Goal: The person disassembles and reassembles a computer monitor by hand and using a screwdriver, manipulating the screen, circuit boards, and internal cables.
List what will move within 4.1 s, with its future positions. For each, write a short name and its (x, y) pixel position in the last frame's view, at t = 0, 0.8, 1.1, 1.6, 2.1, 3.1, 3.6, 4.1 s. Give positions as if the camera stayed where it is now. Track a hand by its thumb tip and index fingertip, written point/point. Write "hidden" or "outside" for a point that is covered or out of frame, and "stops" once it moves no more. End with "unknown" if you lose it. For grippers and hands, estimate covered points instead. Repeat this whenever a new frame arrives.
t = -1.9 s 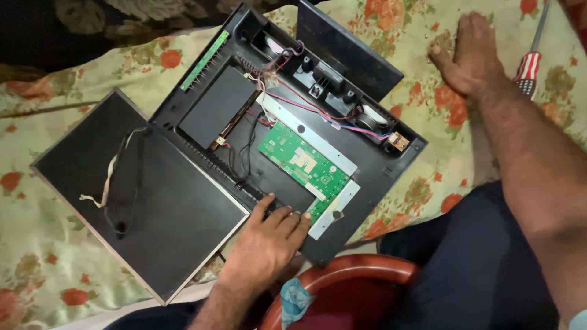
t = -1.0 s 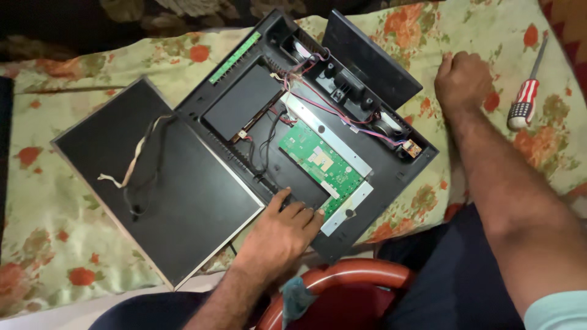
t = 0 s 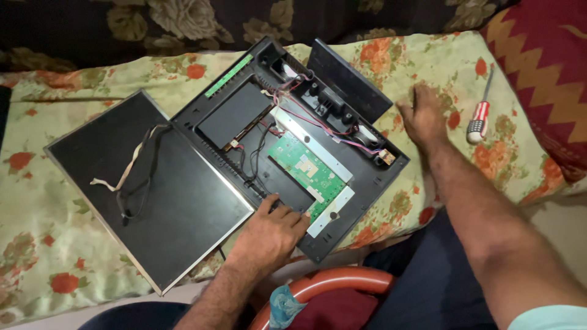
left hand: (295, 232)/(304, 218) (300, 241)/(309, 209) (303, 224)/(311, 201) (301, 235)/(312, 206) (308, 251)/(308, 214) (303, 248)/(311, 207) (302, 238)/(312, 206) (299, 235)/(306, 207)
right hand: (399, 104)/(418, 85) (466, 75)/(478, 61) (472, 69)/(476, 63) (426, 88)/(423, 83) (460, 103)/(455, 100) (418, 100)/(421, 98) (417, 103)/(416, 100) (430, 96)/(423, 89)

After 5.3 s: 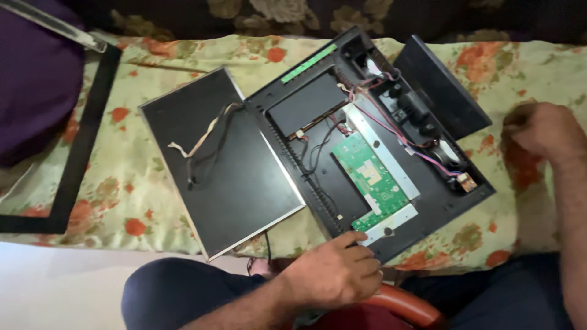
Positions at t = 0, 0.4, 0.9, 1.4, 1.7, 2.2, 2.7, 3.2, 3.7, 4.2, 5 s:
black cable with white tape: (207, 138) (207, 138) (207, 138) (207, 138) (209, 123) (219, 123) (217, 124) (213, 132) (201, 134) (196, 120) (214, 110)
left hand: (366, 289)/(361, 283) (343, 243)/(338, 237) (155, 130)/(146, 128) (204, 137)/(188, 125) (224, 142)/(205, 123) (219, 132)/(212, 122) (213, 131)/(206, 121) (212, 136)/(206, 127) (200, 156)/(195, 139) (187, 135)/(180, 131) (210, 123)/(203, 118)
right hand: (510, 132)/(512, 125) (509, 140)/(509, 126) (501, 133)/(504, 121) (501, 128)/(504, 117) (525, 116)/(539, 99) (512, 111)/(525, 106) (506, 117)/(520, 111) (503, 123)/(516, 115) stops

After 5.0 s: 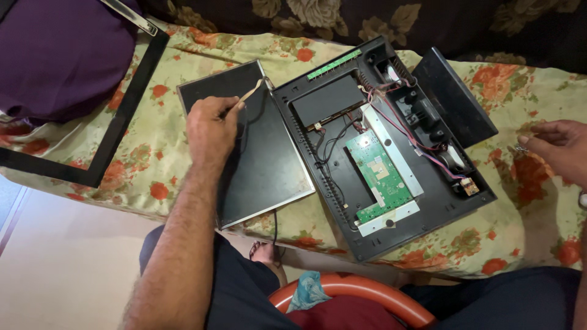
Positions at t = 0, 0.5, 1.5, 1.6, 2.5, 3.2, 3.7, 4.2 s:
black cable with white tape: (243, 101) (261, 103) (268, 105) (268, 105) (265, 99) (305, 44) (304, 48) (310, 43)
left hand: (241, 105)/(235, 100) (260, 109)/(256, 104) (269, 111)/(264, 105) (269, 111)/(264, 105) (263, 108)/(258, 103) (306, 22)/(302, 20) (302, 54)/(297, 50) (282, 76)/(283, 71)
right hand: (522, 140)/(539, 132) (523, 140)/(539, 132) (522, 142)/(540, 133) (523, 142)/(539, 133) (534, 143)/(545, 136) (552, 126)/(574, 117) (562, 138)/(573, 147) unknown

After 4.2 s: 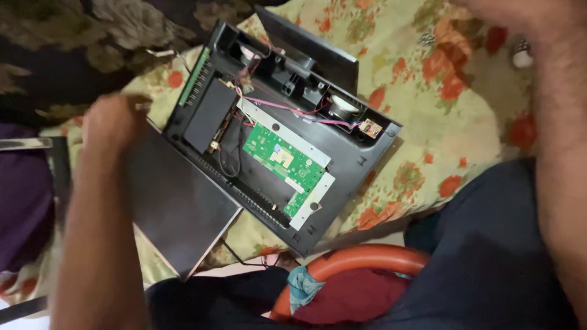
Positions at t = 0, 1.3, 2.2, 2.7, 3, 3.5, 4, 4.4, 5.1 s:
black LCD panel with silver edge: (167, 194) (163, 192) (160, 193) (162, 193) (158, 197) (159, 200) (160, 196) (153, 201) (115, 230)
left hand: (143, 116)/(145, 107) (75, 216)/(91, 233) (93, 209)/(99, 233) (99, 213)/(110, 231) (104, 211)/(113, 227) (105, 211)/(124, 219) (105, 212)/(119, 221) (93, 216)/(112, 213) (43, 259)/(45, 243)

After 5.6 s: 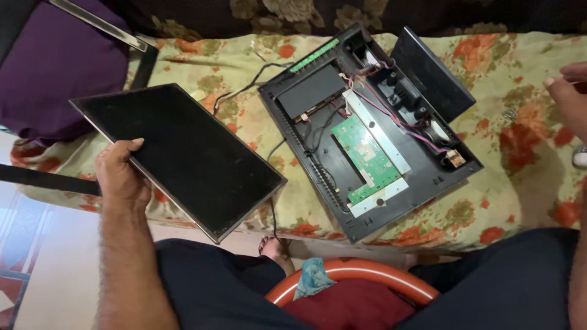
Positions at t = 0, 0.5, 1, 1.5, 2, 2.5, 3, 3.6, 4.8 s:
black LCD panel with silver edge: (181, 156) (127, 143) (130, 142) (137, 142) (142, 148) (142, 147) (131, 146) stops
left hand: (135, 142)/(137, 139) (82, 156)/(81, 139) (77, 160)/(77, 149) (87, 156)/(87, 143) (94, 157)/(96, 141) (88, 156)/(95, 137) (75, 162)/(78, 149) (73, 161)/(72, 156) (79, 159)/(74, 154)
right hand: (555, 86)/(568, 80) (558, 80)/(572, 76) (560, 78)/(575, 73) (554, 78)/(572, 65) (549, 77)/(568, 66) (551, 81)/(566, 71) (561, 87)/(571, 77) (554, 83)/(569, 75) (546, 79)/(562, 73)

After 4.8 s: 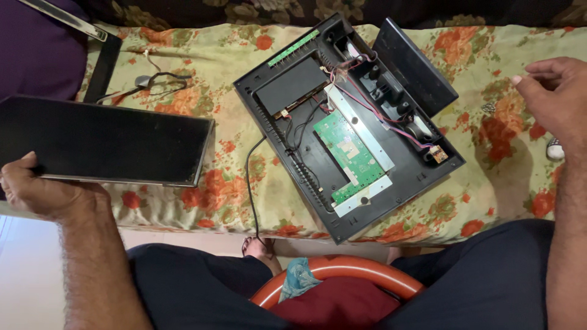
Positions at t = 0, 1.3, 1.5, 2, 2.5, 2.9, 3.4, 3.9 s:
black LCD panel with silver edge: (99, 142) (86, 151) (89, 150) (102, 141) stops
left hand: (31, 157)/(24, 152) (37, 157)/(30, 158) (40, 158)/(32, 158) (42, 150)/(35, 144) (39, 147)/(28, 146) (41, 148)/(38, 145) (38, 144)/(31, 142) (40, 144)/(31, 138)

